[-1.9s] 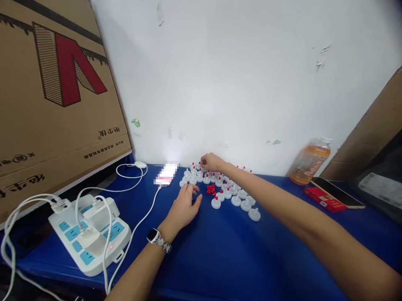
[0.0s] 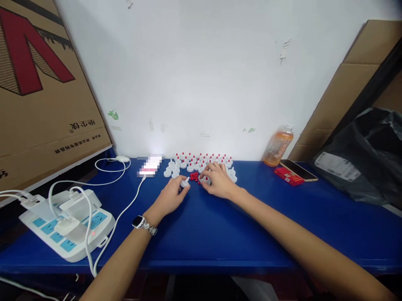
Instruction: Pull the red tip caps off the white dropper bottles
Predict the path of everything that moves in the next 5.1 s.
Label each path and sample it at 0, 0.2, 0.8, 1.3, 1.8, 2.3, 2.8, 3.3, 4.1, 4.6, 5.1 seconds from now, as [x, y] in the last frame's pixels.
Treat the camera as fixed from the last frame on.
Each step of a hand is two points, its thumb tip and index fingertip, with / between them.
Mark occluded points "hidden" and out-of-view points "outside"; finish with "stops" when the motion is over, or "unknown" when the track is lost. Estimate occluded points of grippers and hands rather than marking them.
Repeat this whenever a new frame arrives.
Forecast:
white dropper nozzle: [185, 182] [185, 183] [186, 182] [186, 180] [183, 168] hidden hidden hidden hidden hidden hidden
white dropper nozzle: hidden hidden hidden hidden [175, 176] [173, 176] [180, 181] [182, 182] [186, 182] [185, 179] [177, 176]
left hand: [189, 186]/[188, 180] [189, 186]/[188, 181] [191, 185]/[191, 182] [190, 183]/[191, 177] [178, 182]/[174, 178] [173, 183]/[171, 183] [183, 183]/[183, 182] [186, 185]/[185, 186] [189, 185]/[188, 188] [189, 184]/[190, 181] [182, 177]/[184, 175]
right hand: [201, 182]/[201, 179] [198, 184]/[200, 182] [193, 173]/[193, 172] [187, 173]/[189, 177] [183, 165]/[181, 165] [173, 170]/[174, 168] [186, 172]/[187, 176] [196, 179]/[197, 181] [187, 174]/[188, 178] [186, 173]/[191, 176] [180, 175]/[180, 176]

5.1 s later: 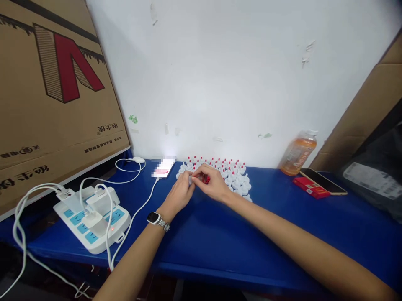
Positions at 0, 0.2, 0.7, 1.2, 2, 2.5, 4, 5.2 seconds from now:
white dropper nozzle: [191, 178] [194, 169] [196, 174] hidden hidden hidden hidden hidden
white dropper nozzle: hidden hidden [187, 174] [187, 175] [197, 188] [196, 186] [199, 171] hidden
left hand: [196, 180]/[197, 178] [194, 182]/[188, 176] [186, 186]/[184, 190] [190, 181]/[185, 172] [201, 190]/[200, 192] [200, 188]/[199, 190] [197, 185]/[193, 184] [196, 181]/[193, 170]
right hand: [194, 178]/[193, 178] [198, 165]/[197, 167] [196, 169]/[194, 168] [187, 171]/[189, 173] [208, 181]/[210, 182] [210, 176]/[209, 177] [199, 166]/[199, 165] [196, 172]/[196, 175]

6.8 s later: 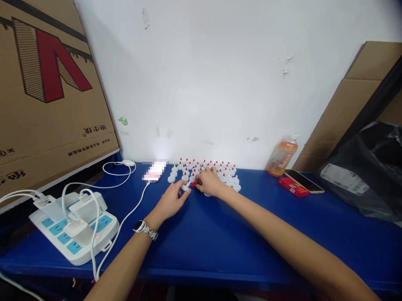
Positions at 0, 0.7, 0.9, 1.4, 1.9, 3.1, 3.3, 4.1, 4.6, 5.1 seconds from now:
white dropper nozzle: [186, 187] [187, 185] [187, 185] [186, 179] [182, 174] hidden hidden hidden hidden hidden
white dropper nozzle: [171, 179] [171, 179] [171, 179] [171, 179] [171, 179] [171, 179] [171, 179] [170, 180] [180, 188] [180, 192]
left hand: [191, 190]/[190, 185] [191, 188]/[191, 184] [191, 187]/[191, 182] [189, 184]/[187, 170] [185, 185]/[182, 177] [185, 193]/[185, 193] [181, 192]/[182, 191] [166, 192]/[168, 191] [185, 190]/[183, 188] [185, 195]/[183, 194]
right hand: [197, 185]/[197, 185] [194, 176]/[194, 176] [191, 175]/[193, 176] [185, 172]/[193, 177] [180, 167]/[184, 167] [196, 177]/[194, 177] [193, 194]/[194, 192] [170, 177]/[172, 175] [185, 179]/[185, 183] [190, 187]/[192, 186]

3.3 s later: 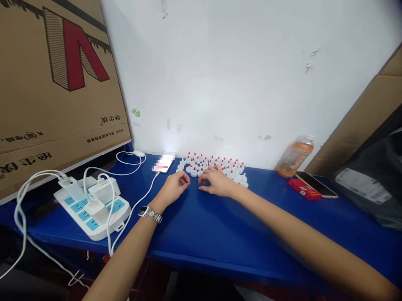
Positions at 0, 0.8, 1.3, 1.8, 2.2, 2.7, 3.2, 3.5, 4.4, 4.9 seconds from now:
white dropper nozzle: [179, 171] [178, 172] [188, 179] [188, 183] [190, 183] [196, 183] [190, 177] [186, 170] hidden hidden
white dropper nozzle: hidden hidden [180, 166] [180, 166] [180, 166] [180, 166] [180, 166] [180, 166] [180, 166] [190, 180]
left hand: [189, 184]/[189, 183] [174, 182]/[176, 182] [193, 182]/[191, 181] [192, 187]/[190, 186] [195, 187]/[193, 188] [200, 187]/[198, 187] [195, 180]/[195, 174] [186, 181]/[181, 184] [183, 175]/[177, 173] [195, 183]/[194, 184]
right hand: [200, 187]/[201, 185] [178, 169]/[180, 167] [193, 172]/[193, 176] [198, 180]/[199, 179] [199, 176]/[197, 177] [198, 176]/[195, 180] [190, 172]/[188, 176] [189, 167]/[187, 170] [180, 162]/[181, 163] [202, 176]/[202, 177]

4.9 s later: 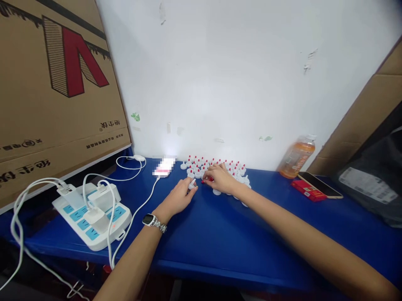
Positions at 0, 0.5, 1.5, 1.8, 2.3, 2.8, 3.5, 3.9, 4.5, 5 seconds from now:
white dropper nozzle: [192, 185] [192, 186] [197, 183] [199, 173] [197, 176] [195, 177] hidden hidden hidden hidden
white dropper nozzle: [183, 166] [183, 166] [183, 166] [183, 166] [183, 166] [182, 166] [194, 183] [196, 184] [209, 188] [208, 185]
left hand: [197, 187]/[196, 188] [197, 188]/[195, 190] [201, 186]/[203, 182] [197, 184]/[190, 171] [184, 179]/[185, 181] [182, 182]/[183, 183] [198, 185]/[198, 188] [199, 186]/[199, 189] [210, 191]/[210, 188] [209, 190]/[209, 177]
right hand: [204, 180]/[204, 180] [202, 180]/[203, 181] [201, 178]/[205, 182] [201, 170]/[201, 170] [198, 171]/[195, 169] [183, 162]/[183, 162] [205, 180]/[205, 179] [205, 178]/[204, 179] [209, 178]/[211, 180] [210, 180]/[211, 185]

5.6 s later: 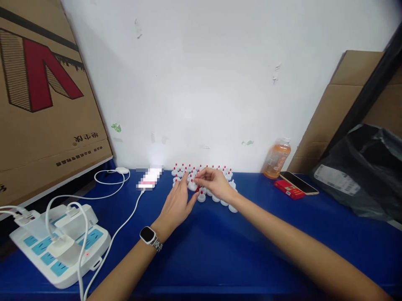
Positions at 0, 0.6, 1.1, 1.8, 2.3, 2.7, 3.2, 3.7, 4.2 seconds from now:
white dropper nozzle: [192, 185] [192, 168] [193, 169] hidden hidden hidden hidden hidden hidden
white dropper nozzle: hidden [216, 197] [216, 197] [216, 197] [216, 197] [215, 195] [188, 193] [188, 197] [188, 197]
left hand: [196, 192]/[190, 174] [183, 189]/[184, 189] [185, 192]/[186, 191] [185, 194]/[185, 194] [194, 197]/[195, 197] [203, 202]/[204, 198] [193, 197]/[191, 197] [193, 201]/[191, 201] [195, 201]/[192, 200]
right hand: [196, 177]/[198, 177] [196, 165]/[192, 166] [196, 165]/[193, 166] [192, 166]/[191, 168] [218, 188]/[216, 187] [215, 194]/[215, 196] [202, 194]/[201, 193] [199, 197]/[200, 195] [205, 201]/[205, 194]

